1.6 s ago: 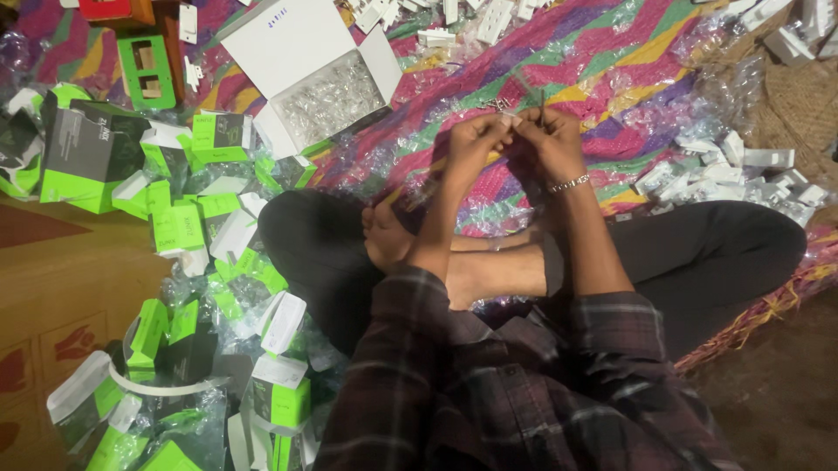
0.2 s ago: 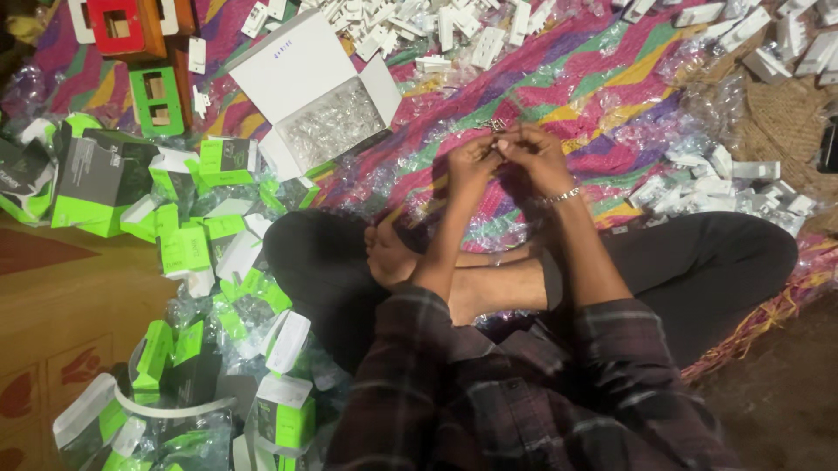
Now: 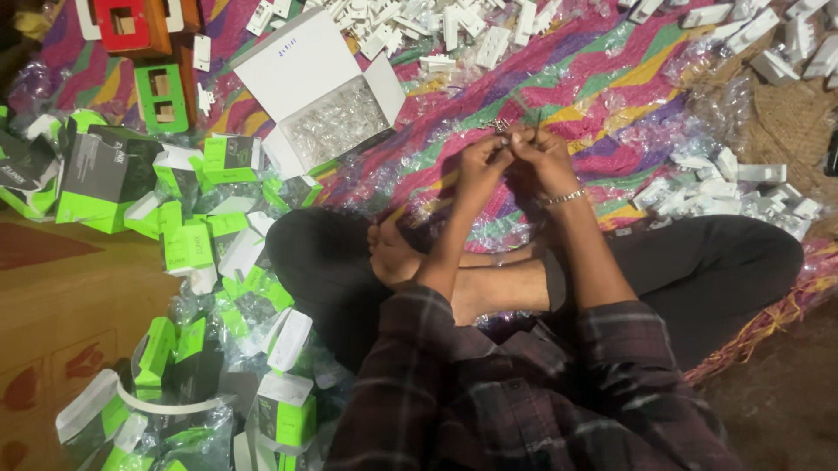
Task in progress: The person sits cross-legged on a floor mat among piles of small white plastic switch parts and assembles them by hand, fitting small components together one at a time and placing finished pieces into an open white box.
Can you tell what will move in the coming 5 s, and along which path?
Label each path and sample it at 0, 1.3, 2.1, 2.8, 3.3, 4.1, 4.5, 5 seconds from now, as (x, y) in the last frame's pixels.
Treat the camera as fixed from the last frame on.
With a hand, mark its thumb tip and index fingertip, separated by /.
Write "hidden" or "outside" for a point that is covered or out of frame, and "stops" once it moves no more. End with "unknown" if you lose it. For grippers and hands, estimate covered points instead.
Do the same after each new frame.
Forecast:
thin metal blade tool: (537, 123) (586, 114) hidden hidden (536, 123) (534, 126) (543, 125) (501, 148)
small clear plastic screw packet: (507, 139) (567, 115) hidden hidden hidden hidden hidden hidden
small clear plastic screw packet: hidden hidden hidden (347, 115) (508, 136) (512, 147) (502, 145) (488, 139)
left hand: (522, 140)/(524, 131) (499, 123)/(497, 121) (356, 118)/(354, 116) (356, 99)/(359, 101) (513, 129)/(511, 135) (527, 140)/(527, 136) (512, 132)/(514, 131) (496, 114)/(502, 117)
right hand: (503, 124)/(499, 123) (559, 92)/(555, 117) (629, 90)/(672, 68) (582, 85)/(579, 86) (506, 131)/(504, 135) (506, 124)/(507, 133) (520, 114)/(521, 108) (501, 146)/(494, 141)

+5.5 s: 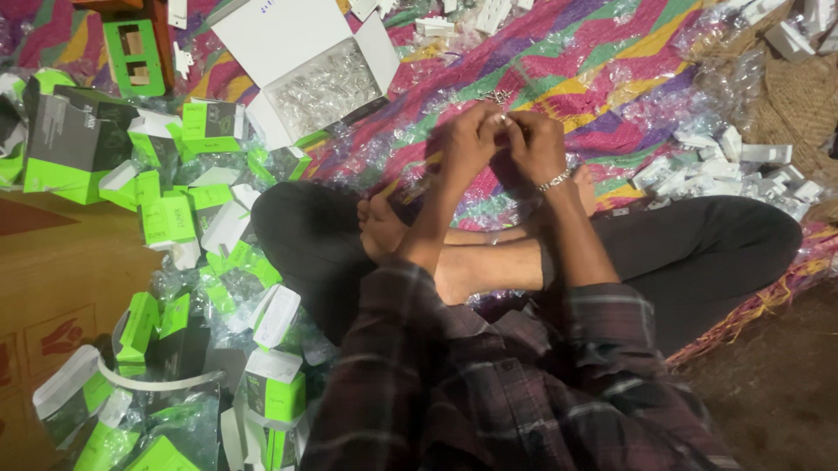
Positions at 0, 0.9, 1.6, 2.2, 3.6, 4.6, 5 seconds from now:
thin metal blade tool: (508, 122) (524, 93) (561, 86) (593, 80) hidden (520, 87) (538, 92)
small clear plastic screw packet: (499, 119) (498, 103) (623, 64) (572, 85) hidden hidden hidden
left hand: (510, 104)/(515, 97) (517, 100)/(520, 97) (527, 133)/(525, 128) (493, 78)/(494, 49) (340, 60)/(338, 68) (513, 90)/(514, 83) (522, 92)/(522, 79)
right hand: (506, 107)/(504, 98) (498, 94)/(486, 87) (635, 26)/(617, 43) (577, 64)/(565, 77) (600, 54)/(598, 57) (495, 103)/(488, 87) (506, 97)/(500, 92)

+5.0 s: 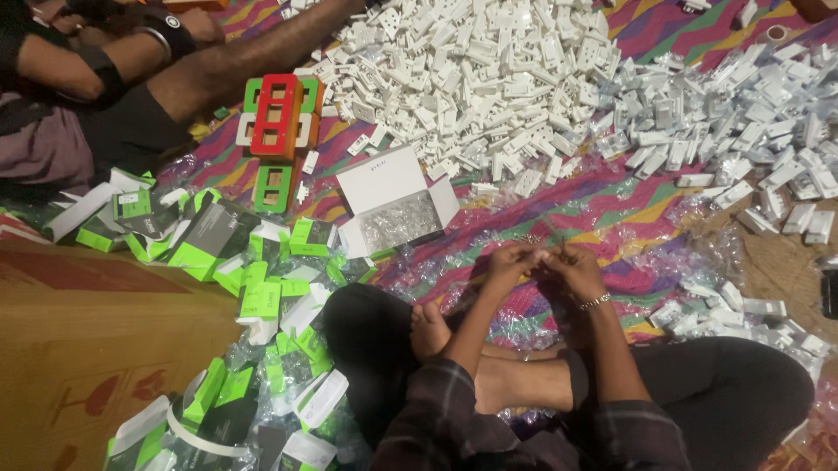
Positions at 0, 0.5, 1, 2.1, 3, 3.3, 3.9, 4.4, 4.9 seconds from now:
thin metal blade tool: (563, 247) (556, 243) (556, 243) (533, 261) (543, 256) (535, 245) (573, 243) (604, 242) hidden
small clear plastic screw packet: (540, 255) (542, 252) (533, 249) (523, 255) (533, 253) (530, 248) (606, 241) (594, 243) hidden
left hand: (550, 245)/(550, 236) (550, 244)/(555, 238) (540, 236)/(540, 233) (530, 241)/(533, 236) (544, 253)/(534, 230) (541, 244)/(545, 244) (546, 253)/(546, 243) (537, 234)/(536, 216) (587, 343)/(588, 341)
right hand: (537, 249)/(533, 245) (538, 243)/(537, 245) (543, 243)/(541, 237) (530, 257)/(524, 259) (525, 247)/(523, 239) (530, 238)/(523, 235) (607, 222)/(595, 237) (593, 229)/(582, 238) (684, 235)/(680, 243)

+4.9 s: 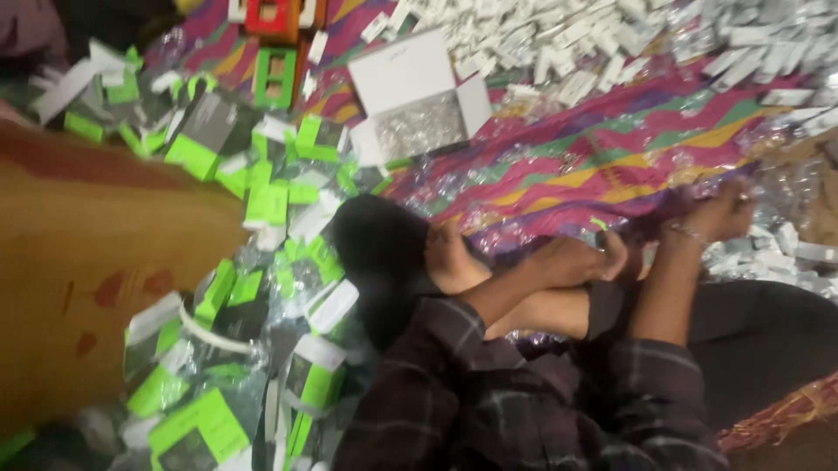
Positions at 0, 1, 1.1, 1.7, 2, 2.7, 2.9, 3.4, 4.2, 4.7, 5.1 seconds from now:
thin metal blade tool: hidden hidden hidden (647, 157) (606, 171) (610, 170) (613, 171) (617, 170) (573, 181) stops
small clear plastic screw packet: hidden hidden hidden hidden (547, 159) (576, 175) (584, 176) (581, 176) (564, 172) (560, 176) (564, 171)
left hand: (609, 271)/(611, 269) (417, 116)/(415, 116) (417, 113)/(414, 113) (421, 112)/(408, 74) (547, 159)/(559, 116) (586, 167)/(589, 170) (595, 170)/(596, 174) (593, 166)/(593, 155) (576, 151)/(581, 154) (567, 160)/(569, 146) (571, 170)/(577, 157)
right hand: (753, 161)/(745, 171) (715, 152)/(701, 158) (710, 152)/(697, 154) (621, 145)/(617, 146) (584, 166)/(571, 162) (579, 152)/(576, 160) (584, 153)/(583, 164) (594, 146)/(590, 159) (573, 182)/(570, 173) stops

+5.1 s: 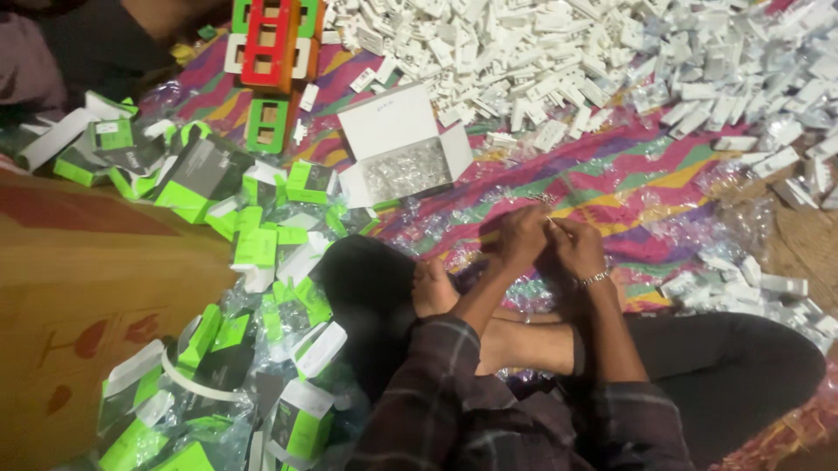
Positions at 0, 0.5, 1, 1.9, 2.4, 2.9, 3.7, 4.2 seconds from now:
thin metal blade tool: (553, 222) (561, 215) (571, 207) (634, 210) hidden hidden (591, 195) (581, 209)
small clear plastic screw packet: (542, 212) (573, 213) (555, 214) (618, 212) hidden hidden hidden hidden
small clear plastic screw packet: hidden hidden hidden hidden hidden hidden (557, 188) (566, 204)
left hand: (549, 211)/(554, 199) (560, 220)/(566, 209) (565, 206)/(570, 206) (564, 192)/(560, 190) (581, 320)/(574, 296) (410, 161)/(409, 159) (559, 183)/(560, 176) (579, 185)/(566, 210)
right hand: (547, 218)/(546, 212) (584, 195)/(582, 181) (557, 199)/(555, 203) (624, 194)/(613, 206) (687, 209)/(729, 218) (645, 184)/(654, 198) (570, 187)/(566, 191) (555, 203)/(557, 206)

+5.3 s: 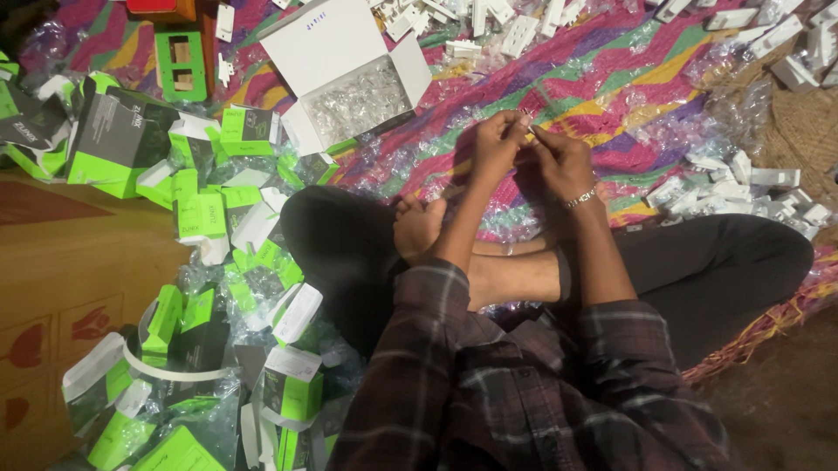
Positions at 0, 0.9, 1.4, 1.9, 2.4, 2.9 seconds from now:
thin metal blade tool: (534, 132) (525, 131) (537, 119) (545, 122) (548, 111) (563, 109)
small clear plastic screw packet: (525, 127) (518, 123) (525, 118) (527, 126) (531, 124) (545, 128)
left hand: (539, 99)/(541, 97) (522, 127)/(528, 110) (532, 120)/(534, 100) (542, 107)/(546, 108) (548, 108)/(551, 116) (569, 117)/(562, 136)
right hand: (530, 133)/(527, 116) (514, 129)/(508, 115) (525, 114)/(519, 112) (522, 118)/(520, 113) (531, 104)/(522, 116) (550, 95)/(540, 110)

